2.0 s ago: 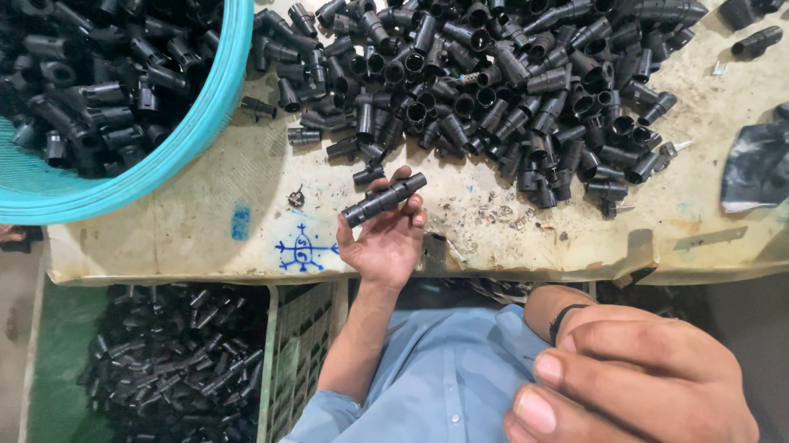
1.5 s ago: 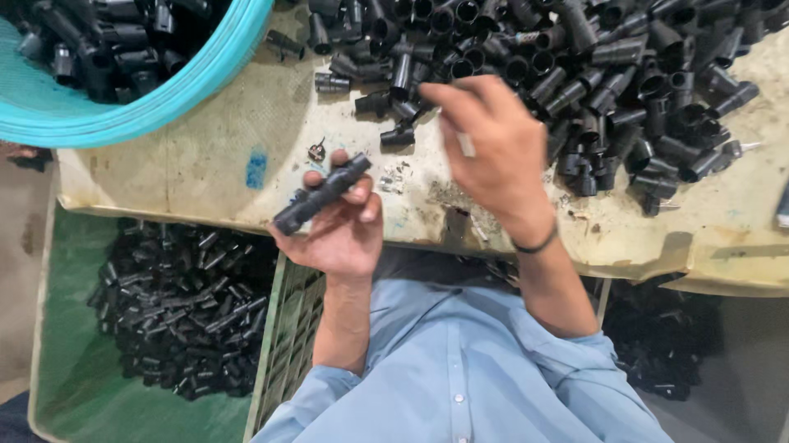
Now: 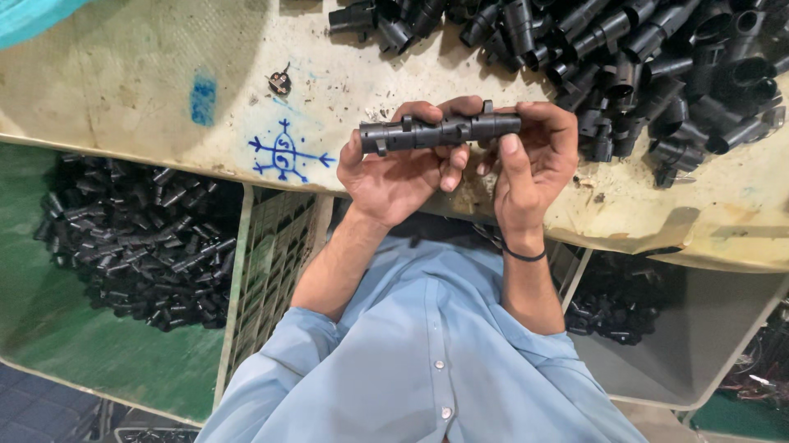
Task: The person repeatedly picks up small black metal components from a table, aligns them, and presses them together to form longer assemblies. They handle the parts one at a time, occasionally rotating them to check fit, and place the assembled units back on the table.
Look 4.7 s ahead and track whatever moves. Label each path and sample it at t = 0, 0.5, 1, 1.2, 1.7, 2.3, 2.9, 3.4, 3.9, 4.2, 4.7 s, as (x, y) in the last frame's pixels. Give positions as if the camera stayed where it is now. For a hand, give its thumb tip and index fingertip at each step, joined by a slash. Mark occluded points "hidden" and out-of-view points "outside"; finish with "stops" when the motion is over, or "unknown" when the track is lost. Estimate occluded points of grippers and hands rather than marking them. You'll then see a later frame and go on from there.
long black tube assembly: (422, 135) (418, 148) (407, 135) (406, 136) (422, 145) (432, 173) (422, 165) (400, 146) (409, 148) (412, 158) (422, 165)
short black tube fitting: (497, 126) (484, 141) (465, 125) (463, 126) (472, 140) (480, 166) (465, 156) (440, 135) (453, 140) (454, 152) (459, 164)
short black tube fitting: hidden hidden (520, 32) (547, 95) (511, 137) (511, 161) (499, 143) (475, 122) (486, 127) (488, 142) (490, 161)
short black tube fitting: hidden hidden hidden (493, 57) (493, 57) (493, 57) (493, 57) (495, 60) (509, 109) (521, 142) (518, 158)
left hand: (345, 135)/(432, 118) (335, 152)/(447, 125) (321, 142)/(425, 114) (319, 143)/(423, 114) (331, 146)/(440, 128) (330, 183)/(481, 132) (321, 181)/(439, 134) (303, 171)/(406, 106) (311, 167)/(415, 117) (312, 165)/(427, 120) (320, 168)/(447, 128)
right hand: (511, 135)/(526, 112) (508, 142)/(509, 113) (505, 77)/(514, 45) (545, 111)/(567, 97) (527, 143)/(529, 122) (530, 161)/(513, 148) (539, 122)/(535, 86) (458, 129)/(477, 64) (537, 127)/(528, 110) (542, 144)/(529, 126) (545, 161)/(544, 140)

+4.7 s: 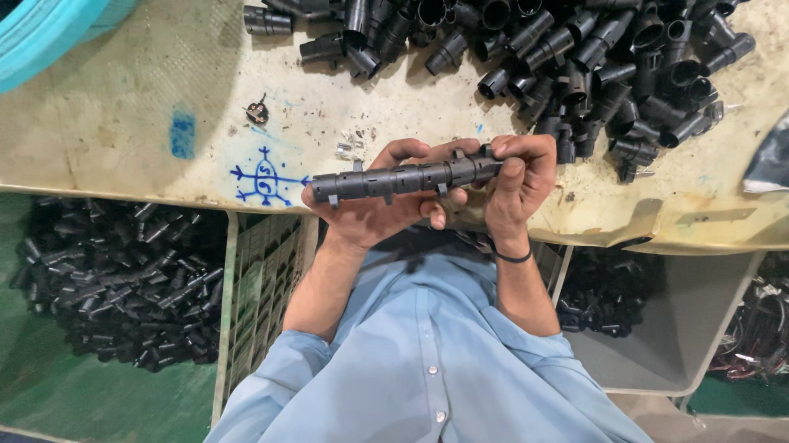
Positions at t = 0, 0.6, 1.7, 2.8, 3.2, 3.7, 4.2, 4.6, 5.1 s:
black tube assembly: hidden hidden hidden hidden (357, 83) (436, 112) (452, 135) (423, 130) (432, 130)
short black tube fitting: hidden hidden hidden hidden (461, 102) (474, 125) (469, 145) (441, 136) (447, 135)
left hand: (302, 191)/(420, 143) (343, 183)/(434, 136) (327, 195)/(423, 133) (331, 93)/(317, 40) (372, 103)/(367, 62) (420, 125)/(412, 115) (459, 162)/(447, 132) (444, 144)/(412, 123) (449, 144)/(421, 121)
right hand: (514, 167)/(513, 147) (506, 166)/(511, 138) (502, 160)/(506, 127) (363, 95)/(341, 53) (455, 122)/(471, 65) (473, 140)/(506, 117) (484, 136)/(482, 138) (501, 118)/(514, 75) (486, 121)/(479, 84)

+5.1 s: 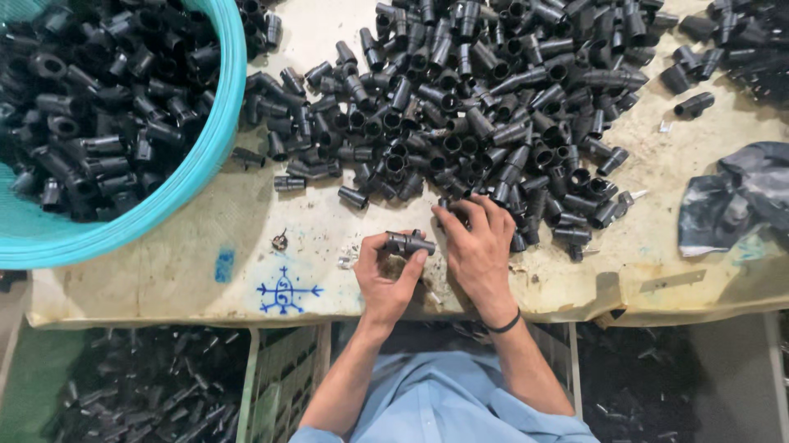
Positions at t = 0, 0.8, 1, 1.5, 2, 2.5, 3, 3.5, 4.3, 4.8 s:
black tube assembly: (408, 244) (414, 248) (424, 246) (412, 246) (406, 249) (390, 241) stops
short black tube fitting: (420, 246) (426, 250) (433, 249) (421, 247) (409, 249) (393, 241) stops
short black tube fitting: (457, 210) (457, 248) (458, 255) (445, 250) (431, 252) (415, 244) stops
short black tube fitting: hidden (439, 211) (439, 211) (439, 211) (439, 211) (444, 218) hidden hidden hidden (475, 269)
left hand: (423, 252)/(399, 238) (426, 260)/(404, 242) (425, 256)/(406, 238) (415, 262)/(398, 244) (424, 264)/(383, 240) (406, 252)/(373, 238) stops
right hand: (451, 233)/(438, 208) (433, 256)/(460, 236) (436, 259)/(454, 238) (439, 260)/(445, 237) (446, 249)/(450, 226) (455, 244)/(441, 228) (432, 284)/(431, 267) (416, 352)/(418, 347) (425, 353)/(407, 331) (480, 285)/(492, 261)

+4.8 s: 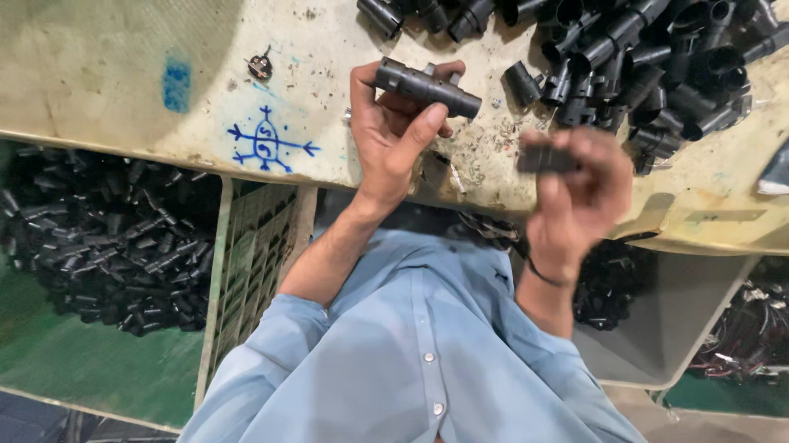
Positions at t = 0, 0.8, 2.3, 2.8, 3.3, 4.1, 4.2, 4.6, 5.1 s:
black tube assembly: (427, 87) (438, 108) (412, 99) (421, 104) (434, 108) (425, 109) (426, 111) (147, 229) hidden
short black tube fitting: (433, 90) (444, 110) (404, 97) (410, 100) (420, 101) (412, 104) (411, 106) hidden hidden
short black tube fitting: (462, 102) (465, 123) (434, 107) (439, 111) (445, 114) (439, 116) (437, 116) hidden hidden
short black tube fitting: (546, 160) (484, 136) (462, 116) (466, 121) (470, 126) (464, 125) (461, 125) hidden hidden
short black tube fitting: (521, 85) (521, 85) (497, 125) (493, 130) (495, 138) (490, 135) (486, 134) hidden hidden
left hand: (438, 110)/(404, 71) (462, 143)/(420, 95) (430, 124)/(377, 83) (434, 127)/(382, 84) (451, 139)/(395, 85) (469, 144)/(387, 85) (468, 141)/(384, 86) (187, 195)/(122, 231) (153, 195)/(133, 203)
right hand: (541, 182)/(569, 153) (514, 134)/(533, 107) (476, 134)/(531, 111) (477, 142)/(509, 120) (504, 150)/(517, 127) (483, 146)/(514, 118) (480, 145)/(510, 110) (475, 130)/(495, 106) (434, 129)/(440, 104)

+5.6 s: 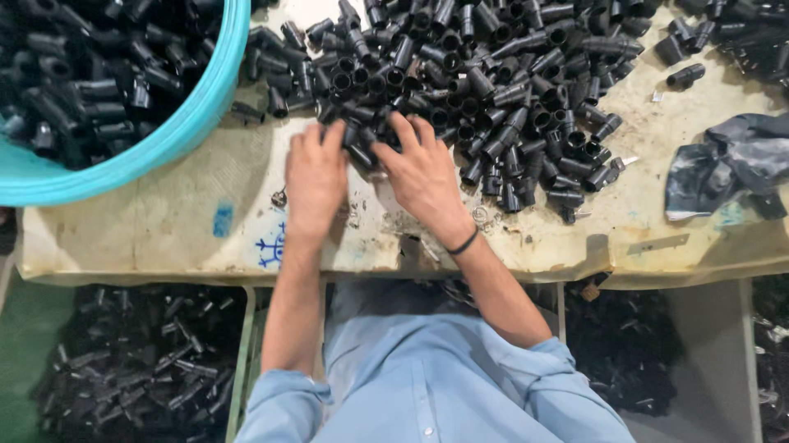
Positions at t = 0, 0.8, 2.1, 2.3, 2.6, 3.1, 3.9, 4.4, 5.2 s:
black tube assembly: hidden (383, 159) (390, 183) (410, 194) (390, 190) (416, 200) (391, 196) (402, 199) (443, 212)
short black tube fitting: hidden hidden (447, 171) (440, 195) (435, 203) (449, 203) (407, 196) (411, 204) (451, 215)
short black tube fitting: hidden hidden hidden hidden hidden (429, 165) (428, 168) (426, 208) (456, 212)
left hand: (350, 147)/(340, 106) (367, 169)/(381, 144) (400, 193)/(382, 182) (414, 203)/(399, 195) (397, 198)/(382, 192) (406, 210)/(411, 209) (399, 204)/(379, 198) (408, 208)/(393, 201) (446, 238)/(431, 201)
right hand: (391, 163)/(373, 140) (419, 202)/(413, 189) (441, 196)/(427, 181) (453, 194)/(441, 175) (435, 219)/(419, 192) (448, 215)/(467, 202) (436, 204)/(424, 180) (445, 214)/(447, 200) (494, 195)/(487, 174)

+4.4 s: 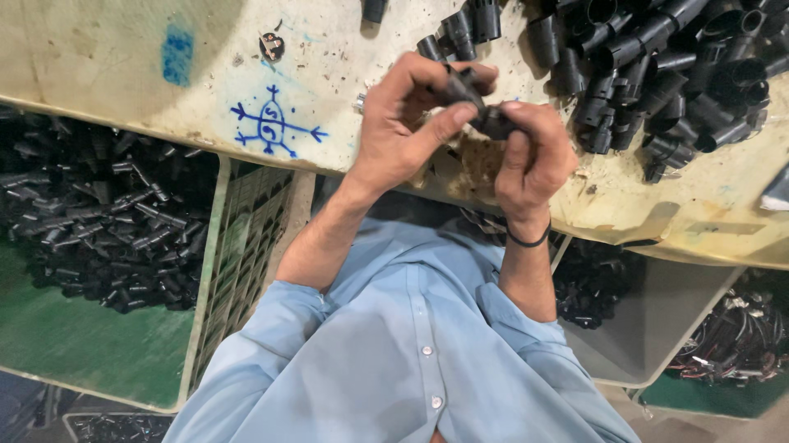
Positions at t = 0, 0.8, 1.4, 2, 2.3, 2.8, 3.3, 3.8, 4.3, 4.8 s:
black tube assembly: (461, 91) (505, 122) (519, 127) (512, 132) (494, 114) (448, 89) (427, 67) (454, 92) (430, 73) (382, 54)
short black tube fitting: (472, 103) (515, 129) (530, 133) (518, 142) (502, 119) (454, 92) (433, 70) (456, 93) (422, 70) (371, 54)
short black tube fitting: (497, 122) (535, 140) (546, 143) (528, 151) (517, 129) (484, 106) (467, 79) (482, 104) (455, 80) (406, 54)
short black tube fitting: hidden hidden hidden hidden hidden (572, 67) (516, 75) (502, 123) (484, 93) (440, 55)
left hand: (465, 109)/(445, 91) (498, 162)/(499, 106) (504, 171)/(506, 116) (507, 168)/(503, 113) (493, 146)/(479, 99) (465, 119)/(429, 73) (449, 91)/(403, 52) (473, 123)/(435, 72) (459, 109)/(397, 51) (416, 79)/(337, 45)
right hand: (510, 129)/(520, 107) (589, 119)/(588, 78) (596, 130)/(613, 84) (574, 134)/(566, 70) (522, 150)/(538, 81) (549, 118)/(579, 63) (525, 105)/(520, 78) (523, 126)/(558, 93) (504, 113)/(521, 65) (441, 117)/(446, 71)

